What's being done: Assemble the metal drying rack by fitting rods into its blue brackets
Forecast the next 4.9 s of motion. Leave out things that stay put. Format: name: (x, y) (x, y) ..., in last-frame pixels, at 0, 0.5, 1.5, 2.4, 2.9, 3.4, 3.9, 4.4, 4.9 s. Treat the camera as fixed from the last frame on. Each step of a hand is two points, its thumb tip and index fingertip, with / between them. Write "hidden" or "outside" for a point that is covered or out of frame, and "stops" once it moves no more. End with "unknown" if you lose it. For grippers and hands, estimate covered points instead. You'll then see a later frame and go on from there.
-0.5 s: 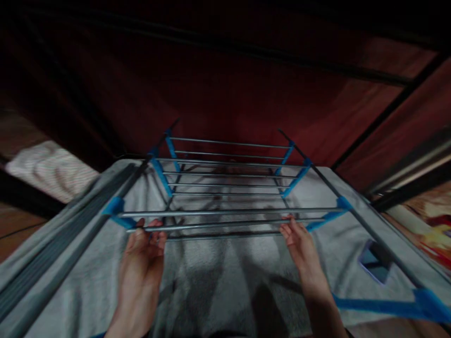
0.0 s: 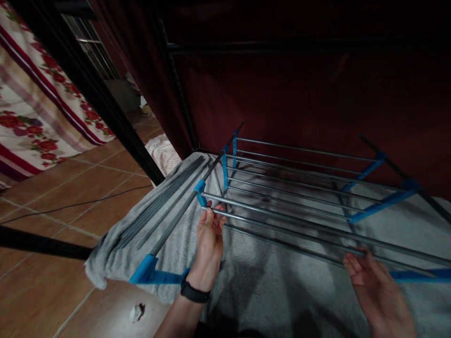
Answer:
grey metal rod: (282, 229) (281, 229) (272, 224) (271, 225) (272, 227) (282, 231) (281, 229) (284, 230) (287, 231)
right hand: (362, 255)/(366, 260) (323, 251)/(319, 248) (338, 246)/(336, 249) (321, 243)/(321, 245) (322, 246)/(323, 248) unknown

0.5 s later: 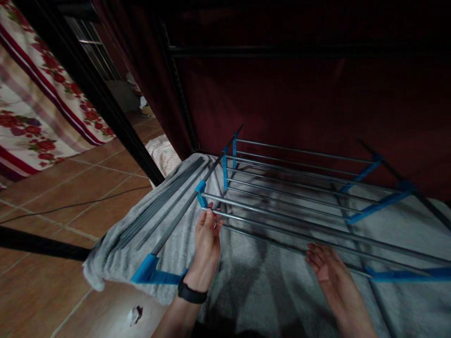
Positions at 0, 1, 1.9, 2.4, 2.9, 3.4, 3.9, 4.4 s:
grey metal rod: (282, 230) (273, 224) (272, 226) (273, 228) (282, 232) (282, 230) (284, 231) (287, 231)
right hand: (323, 251)/(319, 249) (338, 247)/(336, 250) (321, 244)/(321, 246) (322, 247)/(323, 248) unknown

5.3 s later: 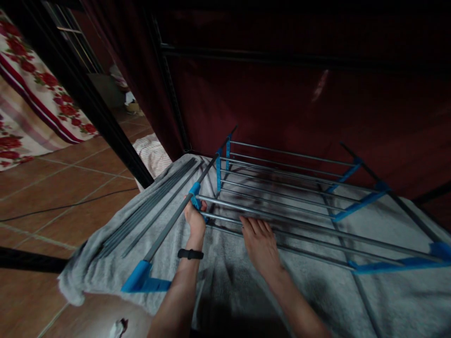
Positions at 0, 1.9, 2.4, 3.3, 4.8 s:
right hand: (247, 230)/(240, 219) (209, 219)/(202, 210) (210, 215)/(202, 208) (211, 214)/(202, 203) (207, 214)/(199, 204)

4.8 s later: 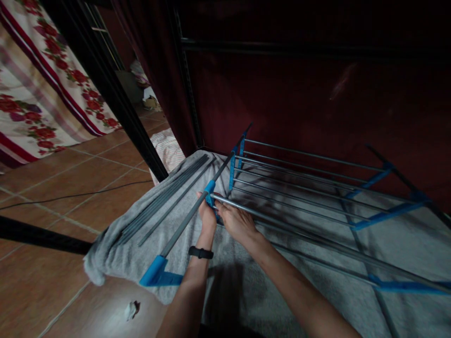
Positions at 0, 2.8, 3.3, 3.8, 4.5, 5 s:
grey metal rod: (293, 233) (293, 235) (292, 235) (280, 227) (295, 228) (309, 234)
left hand: (199, 190)/(209, 200) (202, 195)/(211, 205) (200, 200)/(211, 205) unknown
right hand: (220, 212)/(212, 201) (218, 211)/(219, 209) (217, 210)/(216, 206) (222, 219)/(222, 208) (417, 291)/(447, 291) (414, 276)/(435, 271)

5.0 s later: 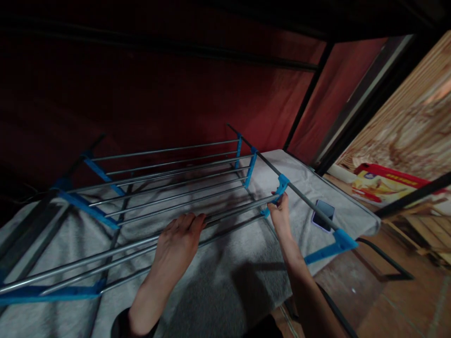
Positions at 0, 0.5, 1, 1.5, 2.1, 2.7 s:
right hand: (269, 203)/(275, 193) (268, 206)/(273, 194) (272, 203)/(275, 193) (273, 191)/(282, 180) (272, 192)/(280, 181) (271, 195)/(278, 182)

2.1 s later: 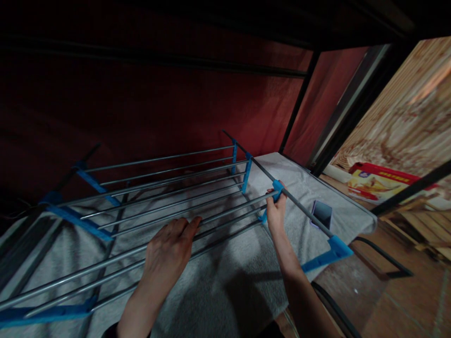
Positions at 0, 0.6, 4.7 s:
left hand: (191, 229)/(199, 220) (192, 229)/(198, 221) (111, 327)/(112, 315)

